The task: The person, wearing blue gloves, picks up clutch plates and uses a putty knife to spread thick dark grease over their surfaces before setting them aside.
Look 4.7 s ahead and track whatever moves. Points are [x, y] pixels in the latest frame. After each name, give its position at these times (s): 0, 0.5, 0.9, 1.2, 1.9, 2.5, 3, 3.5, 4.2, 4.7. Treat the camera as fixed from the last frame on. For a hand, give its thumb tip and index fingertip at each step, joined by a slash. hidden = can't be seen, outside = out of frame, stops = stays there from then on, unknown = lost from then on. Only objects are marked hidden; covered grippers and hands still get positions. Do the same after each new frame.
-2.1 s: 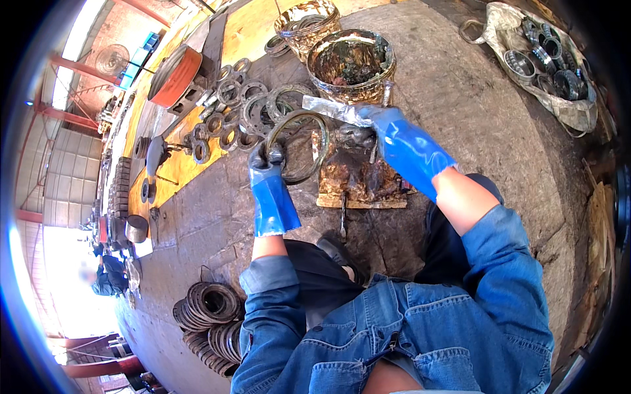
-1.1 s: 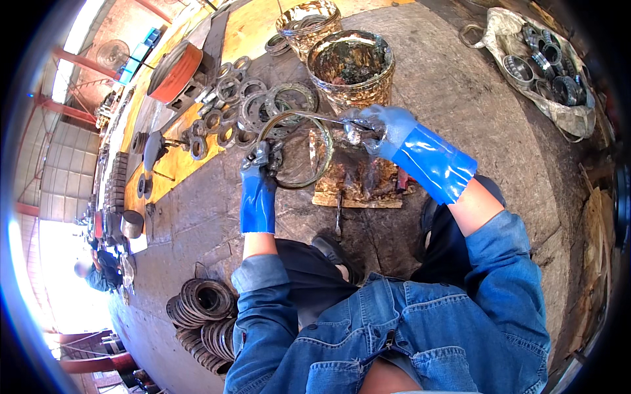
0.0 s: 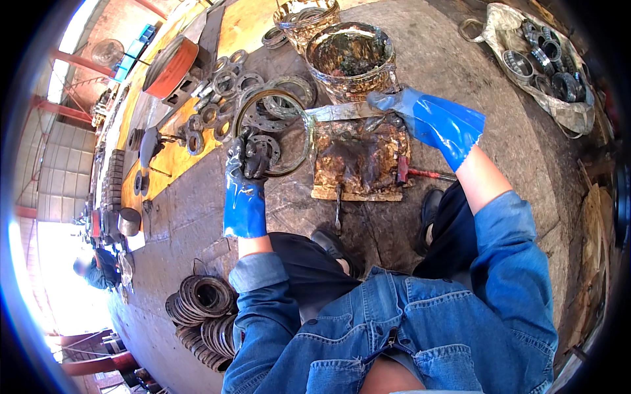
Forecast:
large thin metal clutch ring: [272, 133] [267, 129] [266, 126] [262, 122] [270, 116] [279, 134] [281, 127] [264, 122] [279, 117] [309, 125]
long-bladed putty knife: [351, 110] [349, 124] [345, 139] [342, 153] [386, 76] [340, 100] [344, 138] [337, 131] [363, 98] [322, 111]
left hand: [235, 143]/[247, 132] [230, 141]/[243, 127] [232, 137]/[243, 123] [229, 132]/[239, 119] [254, 120]/[254, 117] [265, 124]/[265, 123] [262, 125]/[262, 121] [248, 122]/[246, 117] [240, 122]/[252, 112] [289, 128]/[303, 129]
right hand: [386, 100]/[376, 101] [374, 111]/[362, 107] [367, 125]/[379, 130] [367, 142]/[380, 147] [395, 90]/[401, 87] [366, 101]/[362, 98] [366, 131]/[361, 134] [372, 123]/[365, 128] [390, 91]/[386, 90] [366, 99]/[354, 116]

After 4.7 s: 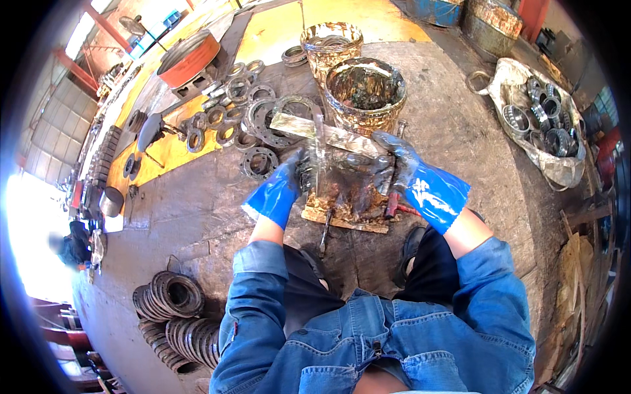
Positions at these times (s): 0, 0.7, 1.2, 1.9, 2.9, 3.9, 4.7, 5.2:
large thin metal clutch ring: [317, 148] [361, 134] [310, 117] [297, 123] [333, 106] [332, 115] stops
long-bladed putty knife: [337, 137] [359, 131] [357, 149] [347, 160] [366, 141] [371, 115] [363, 97] [347, 93]
left hand: [299, 147]/[311, 150] [332, 157]/[331, 144] [288, 138]/[285, 130] [278, 148]/[272, 135] [332, 123]/[327, 119] [330, 137]/[331, 134] [324, 143]/[325, 141] [325, 147]/[326, 144]
right hand: [379, 133]/[365, 147] [369, 139]/[360, 139] [392, 145]/[387, 149] [376, 149]/[369, 152] [376, 163]/[376, 150] [395, 130]/[388, 123] [387, 98]/[379, 97] [367, 92]/[366, 93]

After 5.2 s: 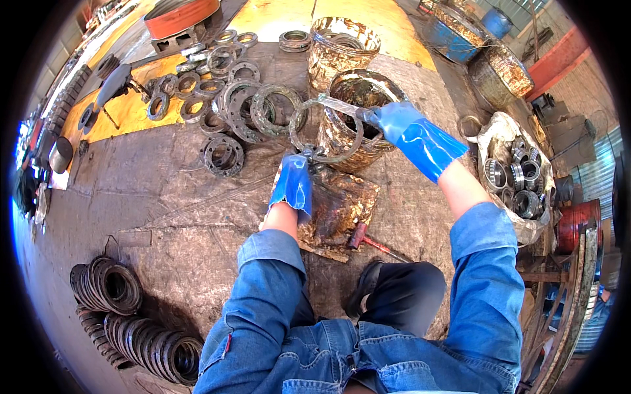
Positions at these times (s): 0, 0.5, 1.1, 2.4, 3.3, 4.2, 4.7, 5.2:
large thin metal clutch ring: [326, 130] [340, 134] [334, 132] [345, 127] [338, 129] [312, 110] [311, 107] [337, 140]
long-bladed putty knife: [355, 111] [416, 137] [363, 169] [317, 128] [366, 119] [380, 143] [405, 158] [368, 162]
left hand: [307, 162]/[307, 157] [314, 161]/[316, 156] [311, 169]/[315, 161] [328, 158]/[342, 155] [316, 147]/[316, 135] [292, 138]/[288, 124] [292, 140]/[281, 120] [302, 165]/[308, 147]
right hand: [380, 119]/[376, 119] [431, 141]/[422, 143] [396, 183]/[375, 168] [328, 154]/[329, 142] [409, 135]/[401, 126] [401, 149]/[400, 154] [423, 171]/[420, 171] [404, 182]/[403, 187]

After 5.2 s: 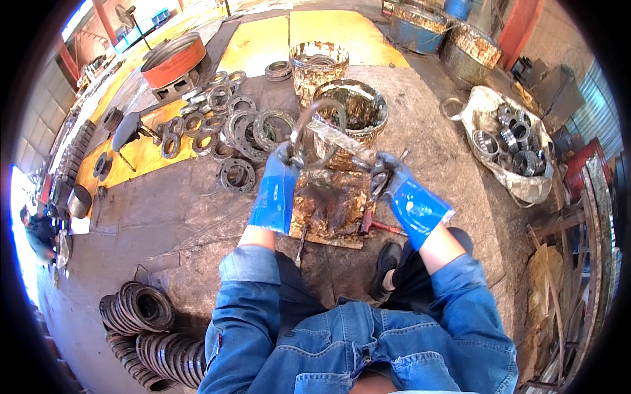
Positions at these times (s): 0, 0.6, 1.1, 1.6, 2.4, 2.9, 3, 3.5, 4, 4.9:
large thin metal clutch ring: [319, 134] [356, 69] hidden hidden hidden hidden hidden hidden hidden hidden
long-bladed putty knife: [347, 144] [371, 56] [356, 15] [360, 127] [320, 146] [313, 151] [308, 150] [299, 164] [291, 178] [305, 177]
left hand: [297, 159]/[299, 144] [307, 172]/[297, 159] [318, 171]/[308, 158] [300, 145]/[300, 136] [278, 134]/[290, 125] [258, 131]/[275, 121] [249, 133]/[267, 122] [230, 139]/[257, 121] [214, 142]/[239, 116] [254, 133]/[286, 123]
right hand: [381, 153]/[380, 156] [370, 52]/[364, 53] [375, 18]/[371, 18] [393, 137]/[378, 131] [345, 174]/[331, 163] [337, 169]/[322, 159] [339, 163]/[320, 159] [326, 191]/[313, 174] [323, 206]/[310, 187] [344, 202]/[335, 186]

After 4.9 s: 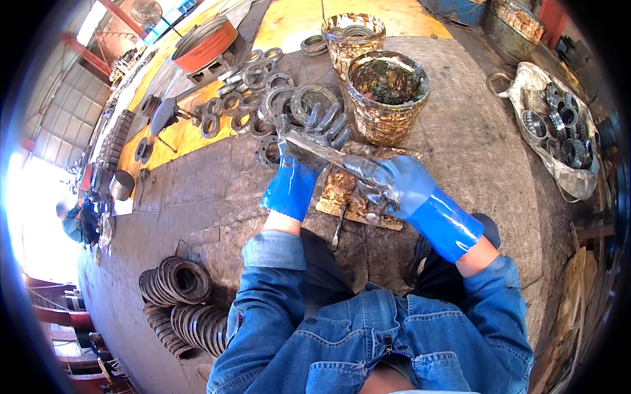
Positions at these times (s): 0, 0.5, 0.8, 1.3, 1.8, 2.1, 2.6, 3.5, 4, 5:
long-bladed putty knife: [333, 158] [341, 166] [329, 154] [336, 153] [330, 158] [351, 123] [420, 102] [465, 120] [406, 167] [387, 185]
left hand: [282, 112]/[318, 100] [273, 114]/[306, 99] [282, 114]/[314, 106] [273, 110]/[317, 97] [300, 120]/[287, 105] [311, 121]/[299, 102] [346, 148]/[345, 142] [331, 163]/[324, 160] [300, 154]/[296, 147] [333, 191]/[336, 174]
right hand: [376, 186]/[366, 168] [381, 191]/[374, 173] [373, 187]/[358, 163] [379, 184]/[365, 159] [382, 164]/[363, 156] [393, 151]/[378, 133] [437, 101]/[428, 106] [469, 109]/[464, 112] [411, 165]/[412, 170] [401, 196]/[402, 191]

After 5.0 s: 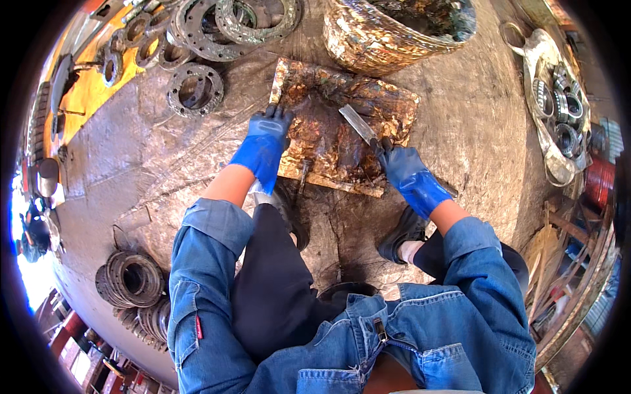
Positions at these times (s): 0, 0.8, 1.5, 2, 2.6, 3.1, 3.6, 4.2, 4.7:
long-bladed putty knife: [365, 132] [322, 98] [361, 104] [363, 105] [343, 96] [373, 102] [375, 106] [389, 102] [403, 98]
right hand: [386, 154]/[386, 143] [350, 119]/[336, 102] [391, 134]/[377, 120] [386, 129]/[379, 112] [379, 120]/[369, 106] [398, 125]/[388, 115] [414, 136]/[393, 119] [410, 122]/[402, 110] [451, 131]/[438, 110]

